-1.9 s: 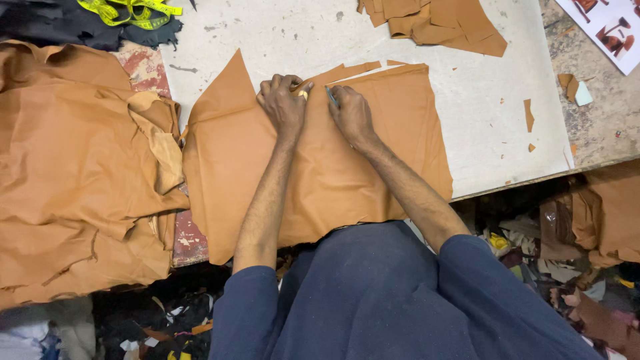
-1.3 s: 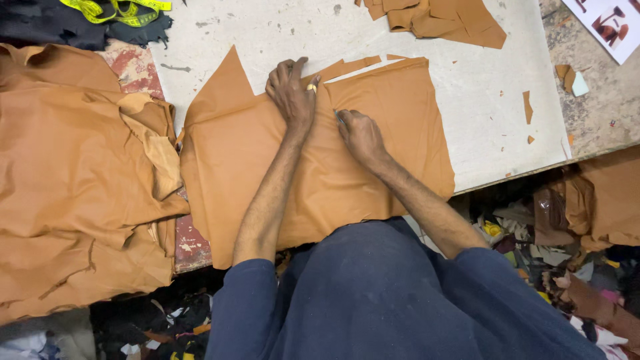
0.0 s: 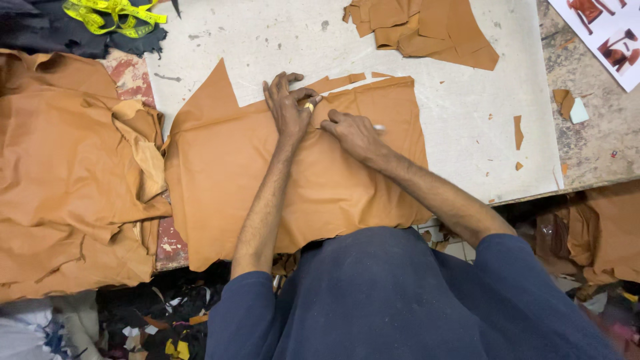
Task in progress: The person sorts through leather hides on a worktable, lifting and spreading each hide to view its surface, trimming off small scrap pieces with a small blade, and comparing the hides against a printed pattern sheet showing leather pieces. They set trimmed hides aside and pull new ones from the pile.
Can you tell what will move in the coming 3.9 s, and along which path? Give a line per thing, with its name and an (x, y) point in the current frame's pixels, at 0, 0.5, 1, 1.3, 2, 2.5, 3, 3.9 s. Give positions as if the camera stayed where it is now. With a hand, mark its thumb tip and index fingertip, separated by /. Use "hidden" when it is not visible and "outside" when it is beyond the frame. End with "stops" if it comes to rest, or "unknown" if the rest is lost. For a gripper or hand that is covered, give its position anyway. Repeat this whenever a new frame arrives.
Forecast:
teal utility knife: (355, 127) (402, 110) (419, 132) (356, 146) (370, 144) (412, 141) (328, 141) (343, 68)
tan leather strip: hidden (363, 105) (329, 74) (325, 74) (325, 74) (325, 74) (325, 74) (317, 70)
tan leather strip: hidden hidden hidden hidden hidden (369, 129) (369, 129) (350, 98)
left hand: (320, 100)/(315, 97) (317, 102)/(311, 98) (289, 62)/(280, 39) (304, 139)/(303, 111) (338, 167)/(304, 122) (314, 142)/(295, 107) (313, 132)/(297, 104) (280, 118)/(267, 98)
right hand: (333, 133)/(326, 128) (386, 120)/(379, 114) (406, 131)/(393, 124) (341, 150)/(330, 146) (354, 155)/(349, 149) (421, 150)/(415, 139) (334, 155)/(331, 142) (342, 78)/(348, 66)

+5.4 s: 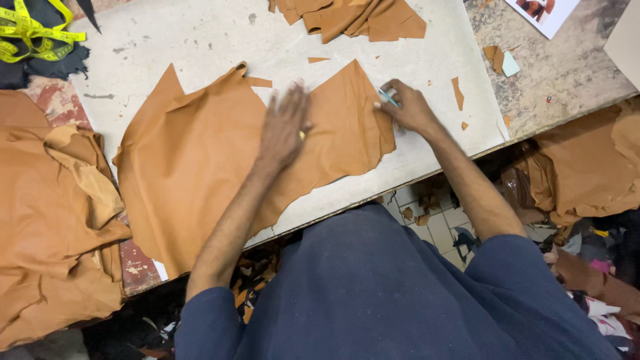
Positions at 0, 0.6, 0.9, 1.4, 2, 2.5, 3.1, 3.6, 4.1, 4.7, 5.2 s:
teal utility knife: (388, 98) (393, 92) (332, 122) (317, 118) (347, 104) (364, 97) (294, 131) (337, 78) (306, 150) (341, 197) (372, 168)
large tan leather hide: (240, 160) (239, 157) (223, 163) stops
tan leather strip: hidden hidden hidden hidden hidden (322, 98) (322, 98) (313, 107) (358, 46) stops
left hand: (305, 121)/(299, 87) (373, 134)/(355, 97) (295, 151)/(261, 123) (304, 146)/(271, 118) (308, 146)/(276, 116) (284, 130)/(262, 110) (276, 117)/(257, 103) (298, 137)/(265, 113) (284, 151)/(277, 114) (287, 153)/(313, 131) (333, 162)/(338, 143)
right hand: (378, 108)/(387, 93) (399, 103)/(392, 93) (326, 131)/(315, 129) (308, 130)/(302, 129) (341, 117)/(333, 113) (378, 106)/(373, 98) (302, 142)/(296, 129) (338, 88)/(341, 73) (314, 159)/(320, 158) (349, 200)/(351, 198) (376, 167)/(361, 167)

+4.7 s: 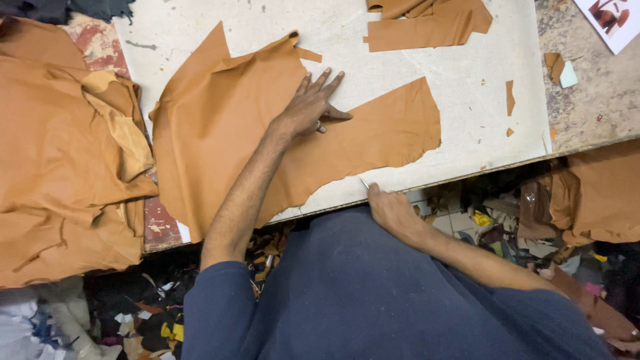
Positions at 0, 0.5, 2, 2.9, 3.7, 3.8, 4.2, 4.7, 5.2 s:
teal utility knife: (366, 186) (407, 162) (407, 129) (501, 88) (421, 85) (444, 26) (487, 83) (400, 114) (345, 160)
large tan leather hide: (260, 135) (260, 135) (260, 135) (260, 135) (260, 135) (260, 135) (260, 135) (260, 135) (242, 138)
wide tan leather offcut: hidden (393, 121) (393, 121) (389, 125) (397, 114) (397, 39) outside stops
left hand: (320, 134)/(351, 116) (366, 150)/(374, 131) (347, 166)/(332, 126) (347, 132)/(331, 121) (354, 123)/(352, 117) (348, 66)/(341, 48) (280, 131)/(253, 120) (287, 160)/(265, 146) (187, 208)/(170, 216)
right hand: (375, 191)/(376, 189) (411, 162)/(395, 159) (398, 136)/(386, 131) (467, 92)/(462, 87) (424, 92)/(422, 84) (438, 40)/(439, 34) (479, 86)/(488, 69) (403, 120)/(402, 109) (343, 168)/(353, 160)

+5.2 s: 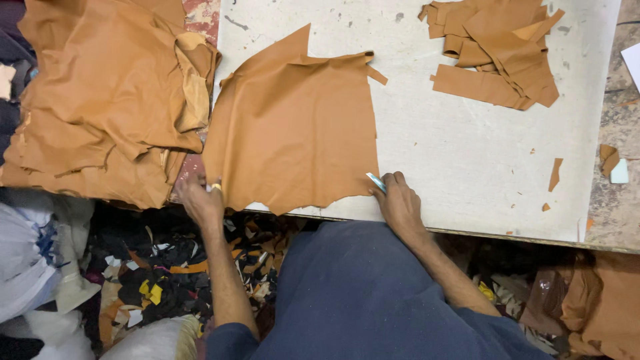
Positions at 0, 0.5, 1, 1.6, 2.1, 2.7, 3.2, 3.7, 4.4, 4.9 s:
teal utility knife: (376, 183) (424, 225) (420, 238) (521, 115) (413, 184) (413, 198) (430, 200) (341, 206) (351, 196) (507, 193)
large tan leather hide: (295, 130) (308, 151) (322, 158) (312, 39) (301, 126) (304, 127) (305, 126) (305, 135) stops
left hand: (218, 177)/(201, 179) (214, 180)/(212, 181) (243, 189)/(242, 186) outside (225, 153)/(222, 144) (329, 157)/(323, 123) (377, 222)/(396, 187) (308, 199)/(307, 154) (315, 205)/(315, 163) (325, 203)/(311, 156)
right hand: (372, 190)/(384, 185) (408, 234)/(412, 230) (413, 245)/(416, 247) (500, 79)/(510, 69) (396, 185)/(406, 162) (397, 197)/(407, 182) (426, 205)/(430, 193) (353, 211)/(345, 204) (327, 206)/(324, 200) (485, 192)/(477, 188)

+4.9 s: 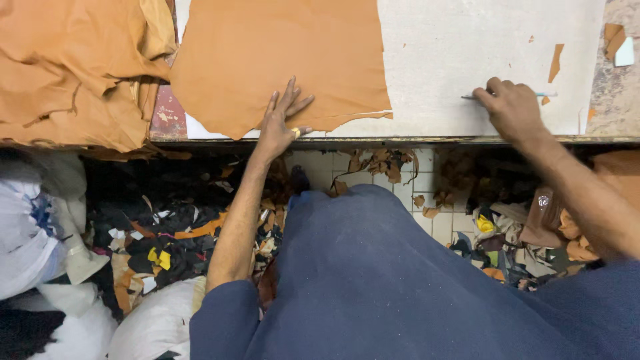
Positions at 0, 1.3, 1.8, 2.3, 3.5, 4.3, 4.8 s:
teal utility knife: (505, 95) (329, 88) (326, 90) (487, 87) (314, 141) (354, 120) (390, 95)
left hand: (314, 130)/(293, 76) (294, 109)/(291, 48) (288, 114)/(285, 48) (282, 107)/(287, 51) (306, 103)/(317, 101) (279, 101)/(307, 79) (303, 70)/(297, 45)
right hand: (482, 99)/(473, 95) (315, 96)/(303, 90) (314, 100)/(304, 92) (466, 80)/(455, 75) (309, 152)/(310, 134) (365, 120)/(358, 106) (386, 97)/(393, 89)

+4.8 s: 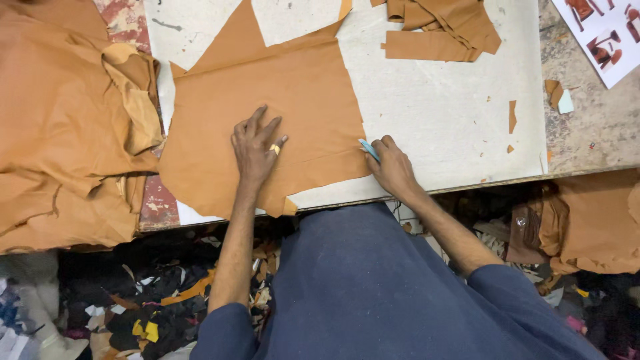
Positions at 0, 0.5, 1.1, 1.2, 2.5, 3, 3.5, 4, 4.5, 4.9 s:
teal utility knife: (369, 150) (402, 114) (324, 123) (296, 132) (281, 152) (436, 131) stops
tan leather strip: (325, 170) (366, 151) (444, 58) (444, 58) (444, 58) (444, 58) (444, 58) hidden hidden hidden
tan leather strip: hidden hidden hidden hidden (327, 142) (330, 142) (417, 95) (428, 52) (424, 101) (414, 100)
bunch of tan leather cuttings: (445, 22) (445, 22) (445, 22) (445, 22) (445, 22) (445, 22) (445, 22) outside (446, 1) outside
left hand: (286, 140)/(278, 120) (281, 136)/(267, 113) (246, 130)/(230, 97) (241, 128)/(223, 96) (237, 134)/(242, 110) (297, 154)/(292, 148) (406, 107)/(403, 92) (419, 66)/(416, 44) (412, 97)/(413, 80) (405, 2)/outside
right hand: (366, 156)/(372, 148) (407, 125)/(410, 121) (321, 128)/(310, 123) (289, 139)/(278, 134) (286, 168)/(284, 155) (375, 145)/(379, 118) (435, 92)/(430, 71) (444, 50)/(451, 31) (435, 75)/(444, 64) (432, 8)/outside

